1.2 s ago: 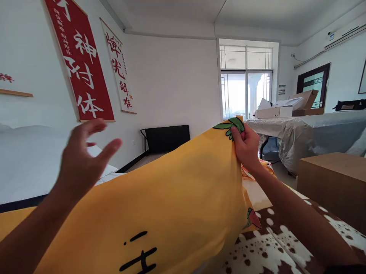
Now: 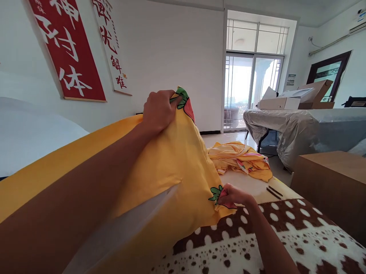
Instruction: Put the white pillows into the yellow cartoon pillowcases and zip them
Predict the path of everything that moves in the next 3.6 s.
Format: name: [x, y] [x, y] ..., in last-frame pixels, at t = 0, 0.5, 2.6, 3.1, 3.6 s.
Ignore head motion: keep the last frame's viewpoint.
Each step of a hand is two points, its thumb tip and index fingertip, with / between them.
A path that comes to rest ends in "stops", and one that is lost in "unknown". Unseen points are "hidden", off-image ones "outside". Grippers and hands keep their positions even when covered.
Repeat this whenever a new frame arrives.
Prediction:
white pillow in yellow cartoon pillowcase: [132, 194] [139, 198] [136, 222] [139, 215] [138, 217]
left hand: [183, 96]/[178, 105] [207, 114]/[199, 118] unknown
right hand: [218, 203]/[227, 206] [212, 195]/[210, 192] [210, 187]/[210, 191] [178, 243]/[179, 225] [204, 201]/[197, 201]

